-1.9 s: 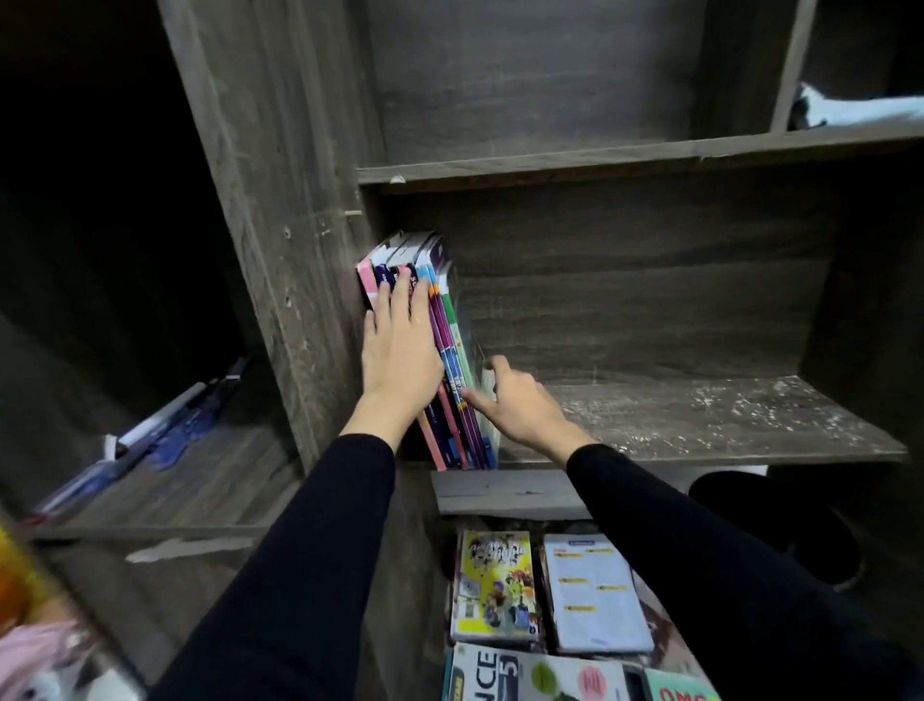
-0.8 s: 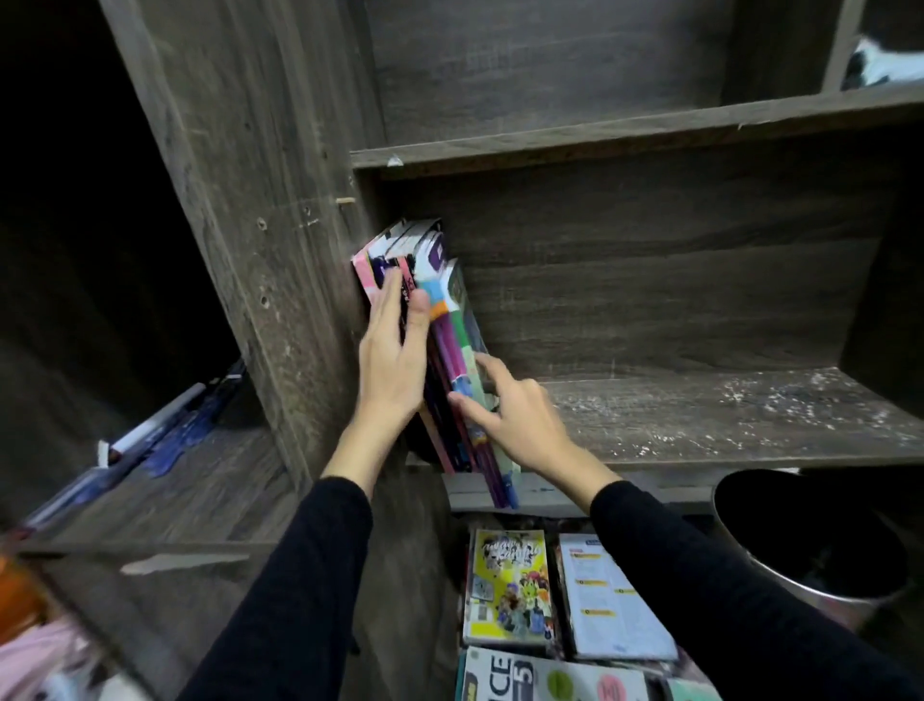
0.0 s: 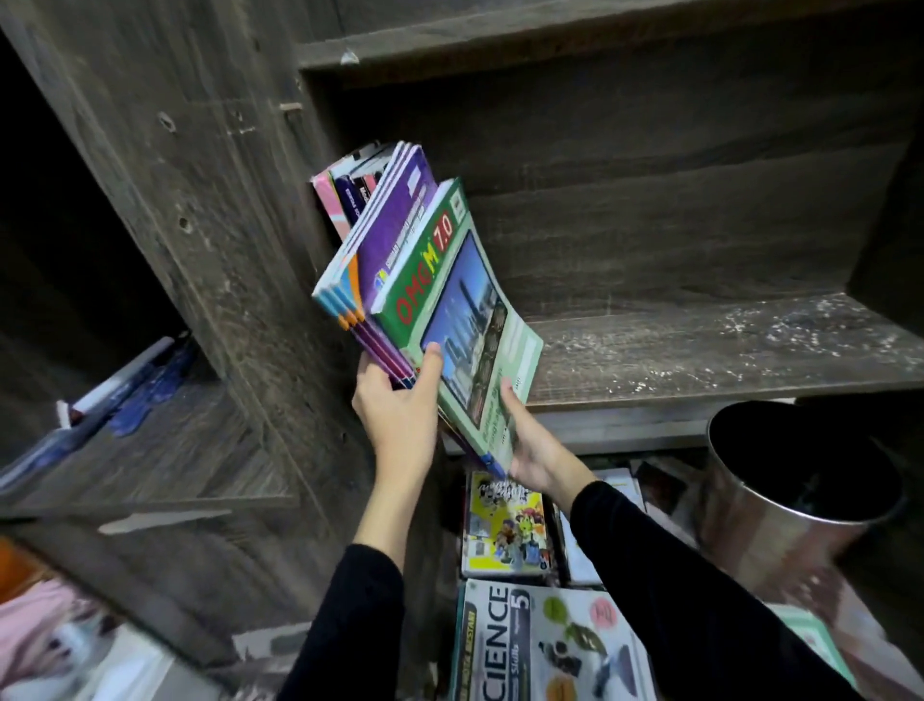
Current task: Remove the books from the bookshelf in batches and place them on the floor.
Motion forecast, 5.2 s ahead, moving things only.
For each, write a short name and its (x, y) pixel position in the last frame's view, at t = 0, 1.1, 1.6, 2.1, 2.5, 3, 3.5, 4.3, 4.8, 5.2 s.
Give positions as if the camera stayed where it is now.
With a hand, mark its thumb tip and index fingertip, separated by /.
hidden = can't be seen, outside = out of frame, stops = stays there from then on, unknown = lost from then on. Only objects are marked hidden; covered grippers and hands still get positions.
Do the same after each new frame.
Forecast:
book stack with green OMG 7.0 cover: (440, 306) (561, 529) (550, 483) (550, 502) (547, 499) (535, 516) stops
book stack with black Science 3 cover: (367, 182) (367, 182) (367, 182) (367, 182) (367, 182) (367, 182) (367, 182) (412, 267) (426, 276) (414, 293)
left hand: (431, 344)/(418, 350) (514, 575)/(513, 566) (514, 523)/(515, 518) (524, 552)/(526, 551) (519, 547)/(511, 568) (520, 547)/(506, 561) (471, 462)/(471, 468) (394, 287)/(396, 295) (391, 285)/(394, 303) (388, 271)/(365, 267)
right hand: (501, 381)/(462, 399) (625, 554)/(623, 553) (597, 496)/(602, 500) (593, 517)/(625, 530) (607, 535)/(613, 525) (600, 523)/(612, 527) (591, 502)/(602, 498) (417, 332)/(450, 283) (430, 329)/(448, 285) (430, 357)/(446, 313)

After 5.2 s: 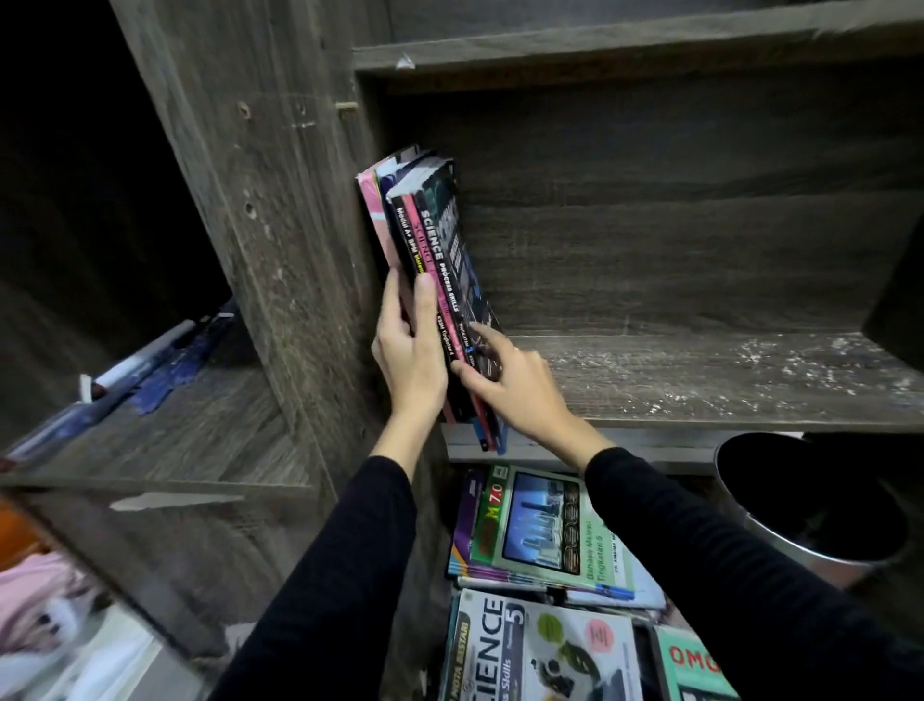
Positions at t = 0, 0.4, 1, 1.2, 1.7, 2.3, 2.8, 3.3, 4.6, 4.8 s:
book stack with black Science 3 cover: (450, 296) (455, 292) (456, 312) (460, 322) (561, 443) (574, 637) (549, 679) (542, 683) (548, 644) (548, 644)
book stack with purple Pengajian Am cover: (384, 224) (384, 224) (384, 224) (384, 224) (384, 224) (384, 224) (384, 224) (384, 224) (433, 272) (430, 267)
left hand: (425, 272)/(399, 267) (461, 266)/(409, 272) (454, 302)/(422, 312) (448, 313)/(416, 315) (472, 495)/(459, 427) (492, 633)/(472, 637) (481, 690)/(453, 700) (474, 694)/(438, 659) (442, 292)/(426, 304) (440, 292)/(426, 303)
right hand: (454, 360)/(471, 319) (526, 393)/(497, 435) (525, 382)/(468, 401) (507, 394)/(473, 412) (652, 504)/(642, 508) (650, 661)/(656, 673) (612, 685)/outside outside/(647, 662) (464, 311)/(471, 308) (460, 284)/(466, 288)

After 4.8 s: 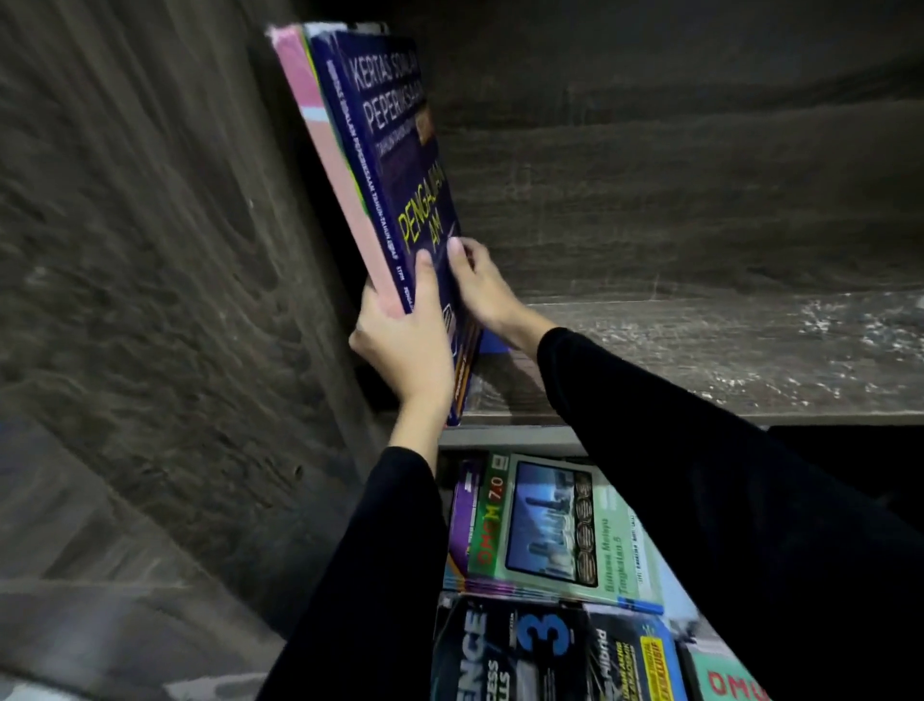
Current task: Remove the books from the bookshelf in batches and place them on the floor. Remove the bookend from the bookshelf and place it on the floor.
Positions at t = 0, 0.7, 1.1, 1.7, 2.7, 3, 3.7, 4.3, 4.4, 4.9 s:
book stack with purple Pengajian Am cover: (393, 210) (442, 207) (516, 226) (861, 441) outside outside outside outside stops
left hand: (411, 249)/(393, 265) (455, 275)/(442, 279) (520, 313)/(504, 347) (897, 507)/(883, 510) outside outside outside (720, 670)/(690, 631) (669, 628)/(644, 593) (454, 375)/(410, 301)
right hand: (442, 238)/(451, 244) (485, 184)/(485, 220) (565, 181)/(535, 234) outside outside outside outside outside/(849, 680) (777, 678)/(781, 640) (570, 453)/(579, 427)

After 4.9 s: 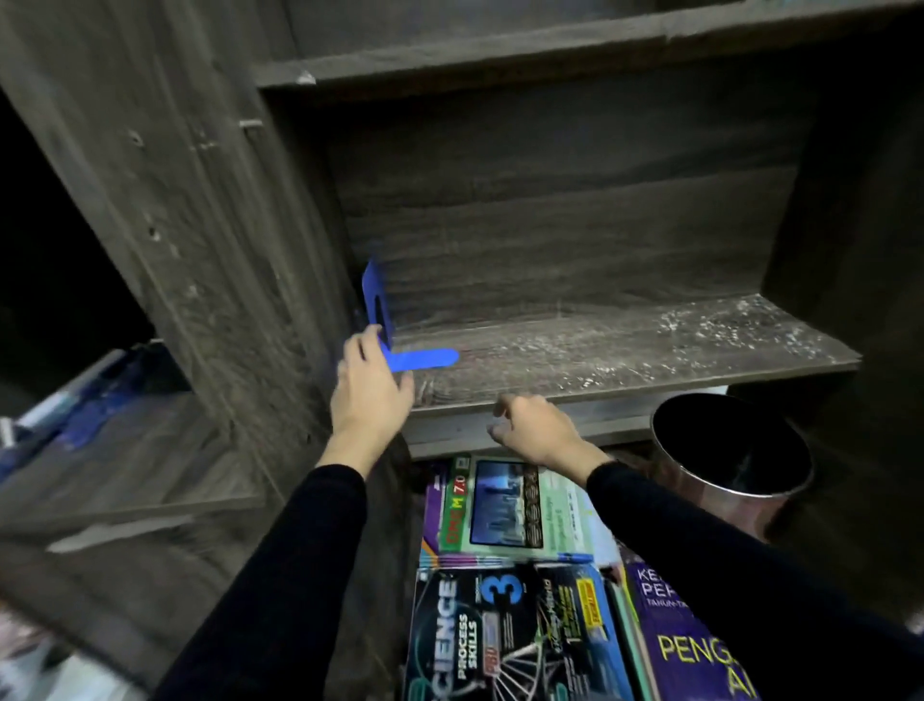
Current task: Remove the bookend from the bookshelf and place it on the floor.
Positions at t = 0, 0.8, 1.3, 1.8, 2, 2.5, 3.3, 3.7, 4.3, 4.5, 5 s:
blue metal bookend: (390, 335) (393, 347) (415, 338) (511, 321) (591, 354) (866, 514) outside outside outside outside outside
left hand: (407, 374)/(375, 328) (365, 302)/(357, 261) (380, 305)/(378, 262) (487, 290)/(490, 222) (590, 331)/(617, 262) outside outside outside outside outside outside
right hand: (492, 423)/(500, 408) (442, 367)/(451, 360) (478, 353)/(479, 355) (589, 375)/(597, 368) (697, 411)/(696, 403) outside outside outside outside outside outside

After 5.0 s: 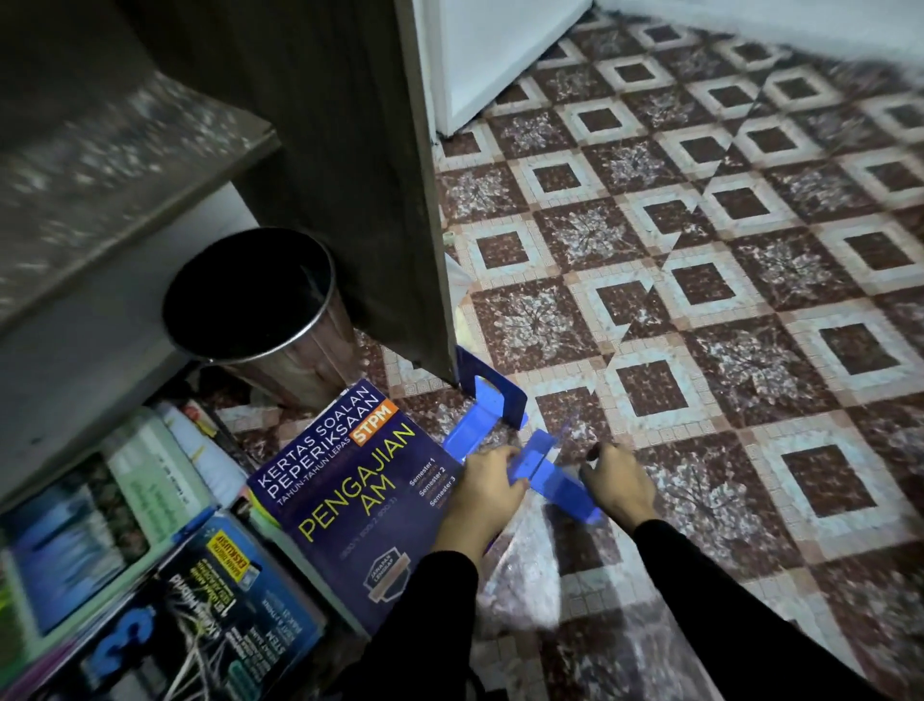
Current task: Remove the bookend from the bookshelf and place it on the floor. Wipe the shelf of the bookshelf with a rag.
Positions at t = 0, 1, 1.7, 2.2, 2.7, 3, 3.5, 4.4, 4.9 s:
light blue rag: hidden hidden hidden hidden hidden hidden outside outside (2, 401)
left hand: (526, 473)/(518, 445) (89, 293)/(84, 238) unknown
right hand: (584, 462)/(593, 459) (195, 240)/(208, 222) unknown

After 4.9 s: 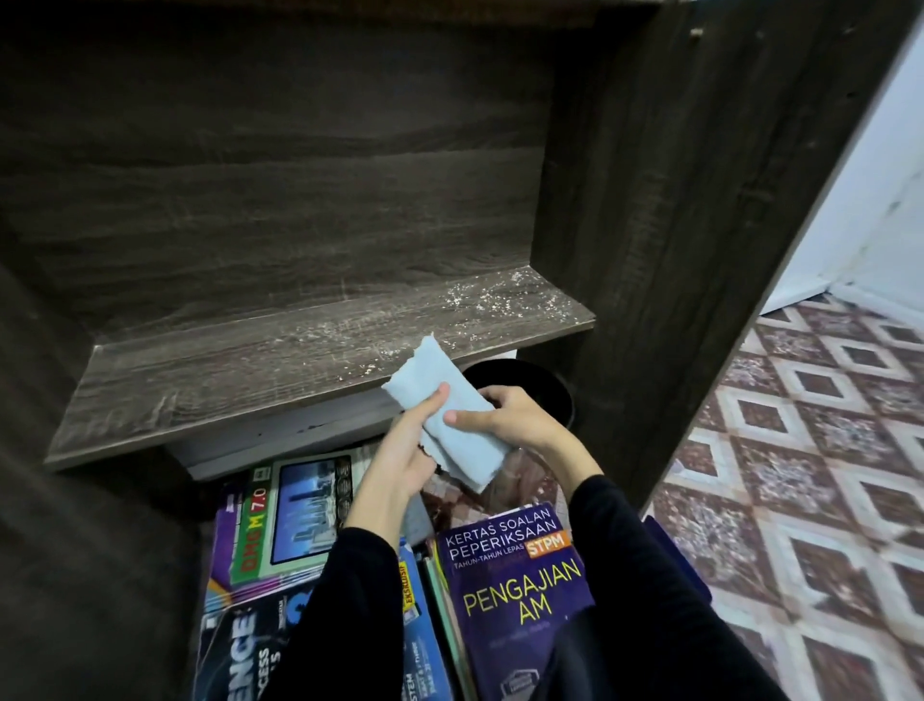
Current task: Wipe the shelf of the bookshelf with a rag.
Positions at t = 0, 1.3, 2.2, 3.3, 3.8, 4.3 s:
light blue rag: (448, 412) (555, 382) (454, 311) (337, 379) (343, 344) (329, 378)
shiny metal waste bin: (531, 405) (498, 411) (404, 453) (364, 455) (347, 455) (360, 452)
left hand: (455, 389)/(460, 395) (513, 446)/(517, 432) (414, 476)/(428, 460) (366, 464)/(376, 451) (358, 467)/(367, 453) (370, 468)/(379, 454)
right hand: (447, 420)/(460, 413) (564, 397)/(569, 383) (486, 333)/(470, 293) (356, 384)/(330, 362) (335, 354)/(332, 324) (345, 379)/(320, 358)

